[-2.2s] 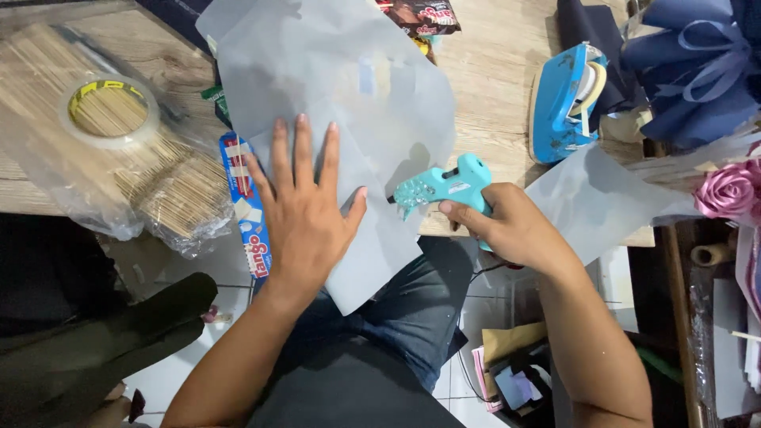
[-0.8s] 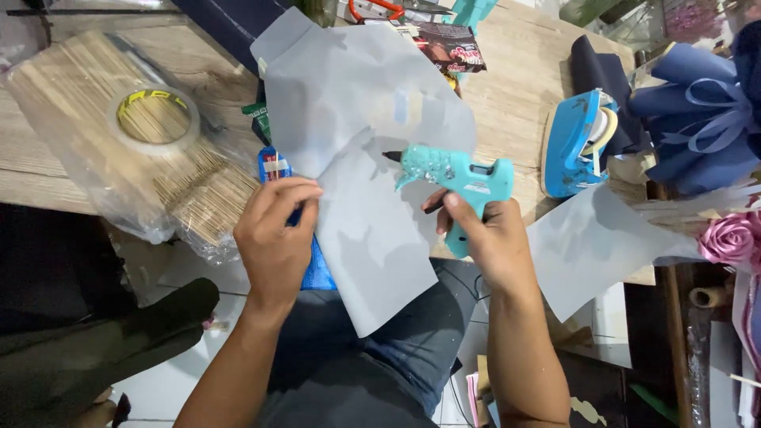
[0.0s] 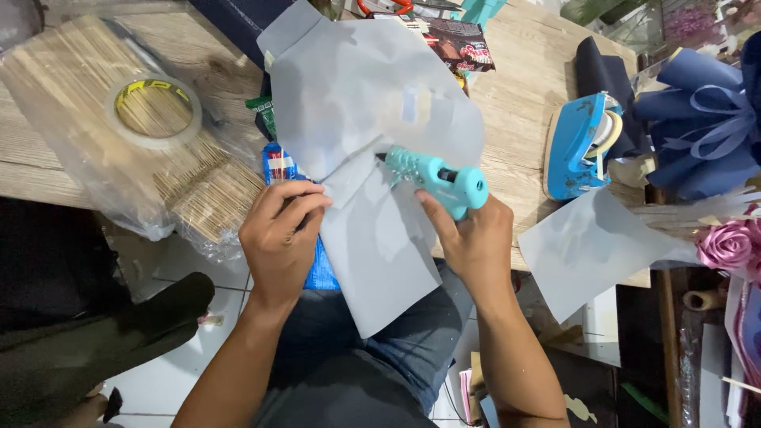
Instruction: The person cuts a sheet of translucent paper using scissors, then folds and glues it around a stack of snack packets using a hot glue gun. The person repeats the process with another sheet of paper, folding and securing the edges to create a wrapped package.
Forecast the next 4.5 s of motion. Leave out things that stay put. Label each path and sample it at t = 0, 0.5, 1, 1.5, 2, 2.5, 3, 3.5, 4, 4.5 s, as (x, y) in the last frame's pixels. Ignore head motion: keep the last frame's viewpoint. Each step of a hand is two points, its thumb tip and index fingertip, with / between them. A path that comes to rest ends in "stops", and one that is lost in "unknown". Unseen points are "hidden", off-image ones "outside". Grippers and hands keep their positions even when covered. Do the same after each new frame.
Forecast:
turquoise hot glue gun: (440, 181) (504, 199) (546, 217) (573, 264) (573, 288) (491, 292) (450, 307) (458, 295) (463, 270) (545, 234)
snack bouquet wrapped in translucent and navy paper: (366, 140) (367, 140) (373, 137) (373, 140) (388, 153) (400, 155) (392, 151) stops
left hand: (320, 191)/(331, 202) (384, 204)/(365, 181) (388, 186)/(349, 127) (439, 342)/(471, 303) (398, 286)/(419, 277) (396, 298)/(383, 300) (398, 297)/(386, 299) (394, 296)/(380, 305) (392, 299)/(376, 306) (406, 302)/(394, 306)
right hand: (415, 200)/(445, 216) (473, 196)/(478, 220) (527, 220)/(517, 219) (557, 262)/(537, 266) (561, 285)/(547, 271) (476, 300)/(470, 287) (434, 315)/(445, 326) (443, 304)/(451, 303) (449, 273)/(448, 250) (531, 235)/(509, 248)

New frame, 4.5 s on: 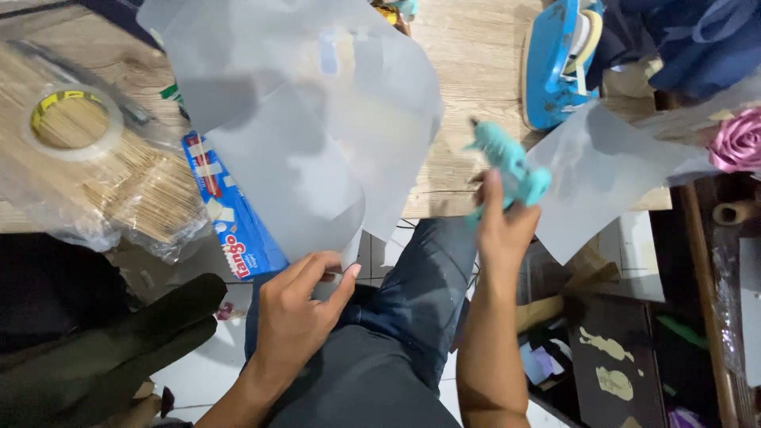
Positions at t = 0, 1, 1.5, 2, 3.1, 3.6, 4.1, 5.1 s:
turquoise hot glue gun: (509, 166) (503, 128) stops
left hand: (355, 268)/(342, 274) (371, 224)/(352, 175) (374, 228)/(352, 174) (382, 230)/(353, 173) (426, 300)/(408, 225) (423, 283)/(396, 209) (421, 295)/(393, 217) (380, 242)/(355, 171)
right hand: (495, 171)/(475, 191) (391, 223)/(378, 217) (437, 224)/(406, 209) (414, 203)/(392, 187) (461, 204)/(394, 193) (462, 206)/(383, 189) (452, 209)/(387, 192) (399, 223)/(386, 203)

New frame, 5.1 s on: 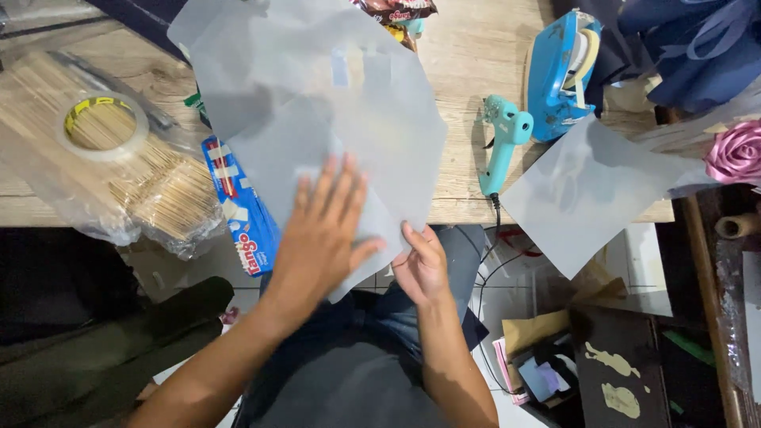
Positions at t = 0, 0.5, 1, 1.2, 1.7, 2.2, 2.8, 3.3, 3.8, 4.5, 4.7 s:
snack bouquet wrapped in translucent and navy paper: (315, 117) (315, 128) (327, 129) (329, 124) (304, 166) (417, 104) (363, 153) (369, 163) (377, 153) (370, 141) (346, 152)
left hand: (387, 243)/(364, 174) (204, 109)/(229, 80) (194, 54)/(204, 2) (190, 73)/(198, 11) (171, 187)/(110, 132) (320, 252)/(279, 191) (384, 276)/(374, 244) (390, 267)/(384, 258) (323, 243)/(301, 213) (207, 186)/(242, 159) (214, 198)/(244, 168)
right hand: (405, 227)/(393, 207) (409, 207)/(400, 196) (414, 196)/(402, 189) (423, 192)/(403, 180) (432, 232)/(433, 214) (378, 236)/(385, 205) (410, 292)/(411, 271) (457, 276)/(453, 250) (471, 273)/(479, 271) (469, 265)/(479, 260) (442, 275)/(458, 282)

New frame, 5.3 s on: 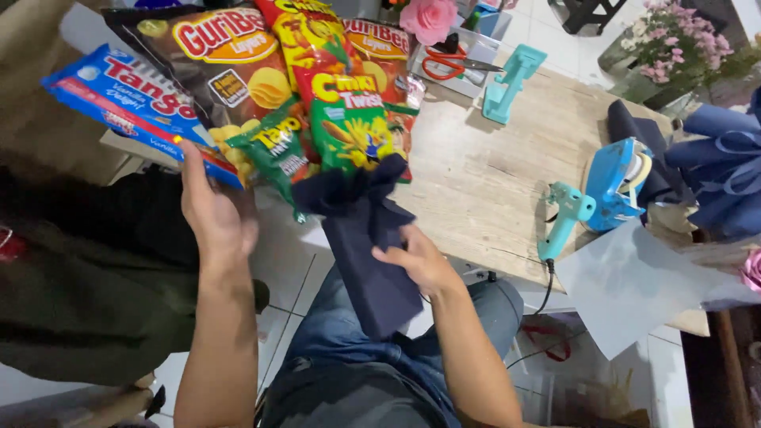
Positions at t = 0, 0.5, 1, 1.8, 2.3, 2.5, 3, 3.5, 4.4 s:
snack bouquet wrapped in translucent and navy paper: (303, 113) (287, 137) (339, 138) stops
small translucent paper sheet: (628, 285) (628, 285) (628, 285) (526, 265) (467, 216) (460, 205) (445, 208) (467, 196) (497, 249)
left hand: (183, 144)/(191, 129) (221, 185)/(185, 172) (527, 303)/(532, 277) (505, 287)/(493, 249) (470, 247)/(481, 235) (472, 244)/(481, 228) (445, 246)/(446, 222) (473, 235)/(479, 213) (494, 250)/(508, 228)
right hand: (378, 256)/(376, 233) (355, 240)/(351, 221) (553, 274)/(556, 265) (606, 307)/(610, 286) (521, 239)/(531, 238) (513, 248)/(520, 224) (482, 247)/(477, 221) (497, 247)/(496, 214) (614, 244)/(571, 211)

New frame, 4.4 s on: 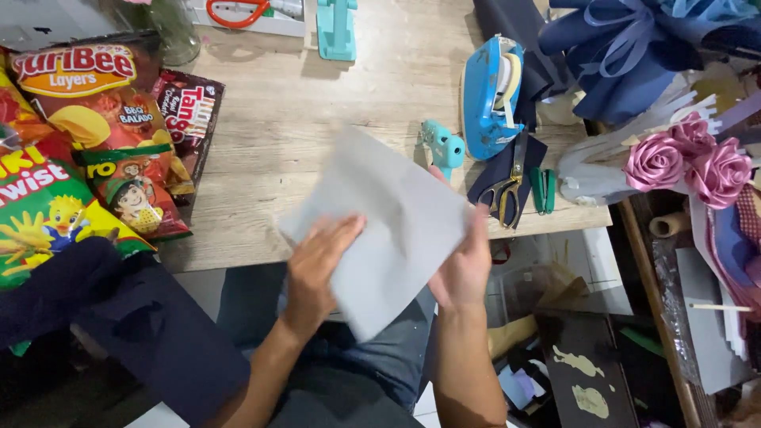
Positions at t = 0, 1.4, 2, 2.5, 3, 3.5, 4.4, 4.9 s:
turquoise hot glue gun: (444, 147) (444, 147) (444, 147) (444, 147) (444, 147) (444, 147) (425, 198) (409, 193)
small translucent paper sheet: (378, 228) (323, 181) (319, 181) (323, 195) (325, 192) (332, 197) stops
left hand: (356, 253)/(362, 224) (340, 212)/(341, 186) (352, 214)/(340, 176) (356, 229)/(343, 186) (351, 222)/(340, 185) (357, 220)/(338, 184) (388, 243)/(340, 181) (390, 245)/(339, 182)
right hand: (480, 205)/(432, 171) (374, 234)/(349, 214) (367, 246)/(354, 219) (384, 234)/(360, 213) (365, 239)/(364, 216) (392, 230)/(393, 242) (416, 222)/(421, 213) (403, 216)/(404, 201)

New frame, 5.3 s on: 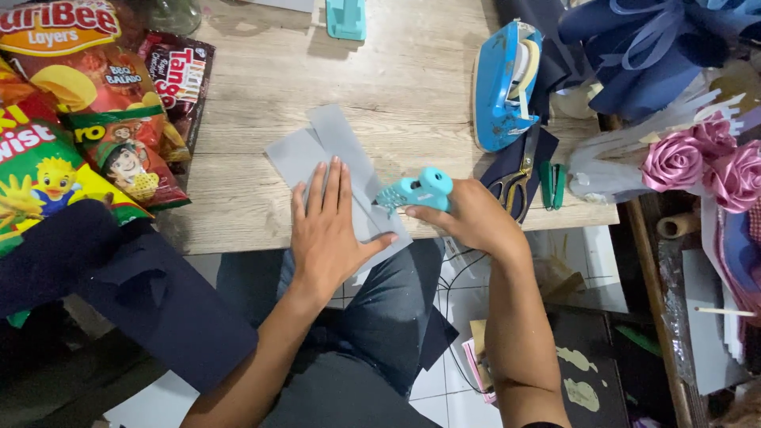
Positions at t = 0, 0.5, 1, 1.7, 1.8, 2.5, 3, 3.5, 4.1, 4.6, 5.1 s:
turquoise hot glue gun: (416, 191) (452, 149) (448, 158) stops
small translucent paper sheet: (340, 188) (341, 183) (338, 177) (338, 183) (338, 179) (336, 179) (338, 185) (352, 166) (364, 163) (371, 175) (371, 175)
left hand: (398, 238)/(347, 168) (397, 240)/(350, 172) (392, 239)/(350, 174) (359, 199)/(350, 172) (353, 198)/(350, 171) (361, 221)/(342, 169) (374, 224)/(346, 171) (379, 230)/(361, 184) (420, 237)/(433, 217) (588, 301)/(597, 281) (474, 255)/(476, 246)
right hand: (409, 213)/(420, 204) (435, 167)/(442, 165) (386, 233)/(399, 212) (378, 241)/(381, 248) (377, 240)/(381, 248) (361, 217)/(347, 192) (360, 166)/(340, 138) (392, 225)/(368, 203) (507, 257)/(498, 246) (705, 189)/(706, 192) outside

